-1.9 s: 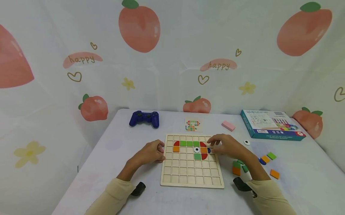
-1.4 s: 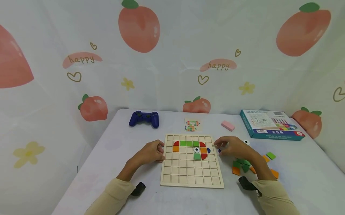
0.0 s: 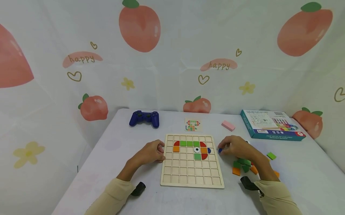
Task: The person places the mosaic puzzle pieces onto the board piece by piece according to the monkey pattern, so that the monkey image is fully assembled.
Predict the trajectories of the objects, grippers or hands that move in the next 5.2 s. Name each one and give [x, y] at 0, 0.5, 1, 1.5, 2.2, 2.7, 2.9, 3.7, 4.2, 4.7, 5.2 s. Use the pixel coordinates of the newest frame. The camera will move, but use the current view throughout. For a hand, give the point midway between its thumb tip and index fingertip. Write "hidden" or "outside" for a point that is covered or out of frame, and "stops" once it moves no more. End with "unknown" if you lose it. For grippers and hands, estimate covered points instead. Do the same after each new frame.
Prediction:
blue semicircle puzzle piece: [220, 150] [213, 149] [201, 149] [188, 148] [175, 148] [171, 148] stops
right hand: [218, 153] [210, 151] [198, 151] [186, 150] [173, 152] [168, 151] [168, 150] [168, 152] [179, 147] [194, 142] [210, 138]

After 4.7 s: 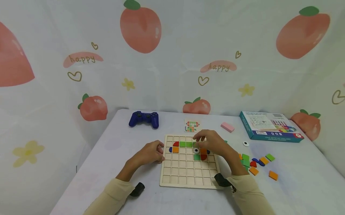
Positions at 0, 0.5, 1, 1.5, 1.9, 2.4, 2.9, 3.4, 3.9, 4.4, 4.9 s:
round white eye puzzle piece: [246, 143] [246, 143] [246, 143] [246, 143] [246, 143] [246, 143] [246, 143] [239, 140] [220, 138] [205, 139] [195, 145]
right hand: [194, 143] [210, 138] [222, 139] [238, 140] [245, 143] [247, 145] [245, 146] [239, 143] [219, 140] [204, 141] [193, 146]

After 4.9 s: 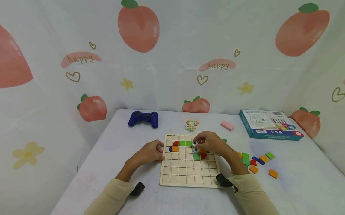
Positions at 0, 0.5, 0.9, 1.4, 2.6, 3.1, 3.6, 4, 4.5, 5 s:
round white eye puzzle piece: [195, 144] [186, 146] [182, 148] stops
right hand: [193, 146] [184, 148] [180, 151] [179, 151] [219, 152] [238, 157] [250, 161] stops

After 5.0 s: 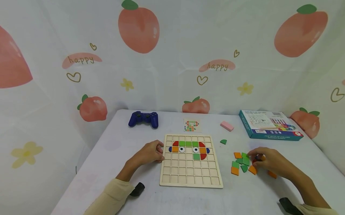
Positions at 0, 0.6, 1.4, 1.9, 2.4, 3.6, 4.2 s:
red quarter-circle puzzle piece: [254, 162] [255, 161] [255, 161] [247, 158] [224, 154] [185, 155] [175, 155]
right hand: [250, 162] [253, 163] [253, 163] [245, 161] [222, 157] [182, 158] [173, 159]

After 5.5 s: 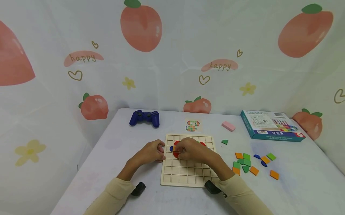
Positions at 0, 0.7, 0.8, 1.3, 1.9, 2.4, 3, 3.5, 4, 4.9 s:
light green square puzzle piece: hidden hidden hidden hidden [245, 155] [247, 154] [248, 154] [241, 152] [227, 152] [197, 153]
right hand: [176, 156] [195, 152] [200, 151] [224, 153] [243, 155] [246, 155] [248, 157] [241, 155] [226, 154] [195, 155]

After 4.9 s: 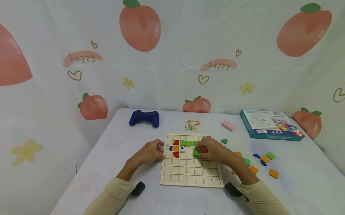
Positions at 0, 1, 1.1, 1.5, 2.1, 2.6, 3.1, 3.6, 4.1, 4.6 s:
light green square puzzle piece: [196, 153] [183, 155] stops
right hand: [195, 155] [181, 157] [181, 158] [181, 158] [184, 156] [202, 151] [220, 147] [234, 149] stops

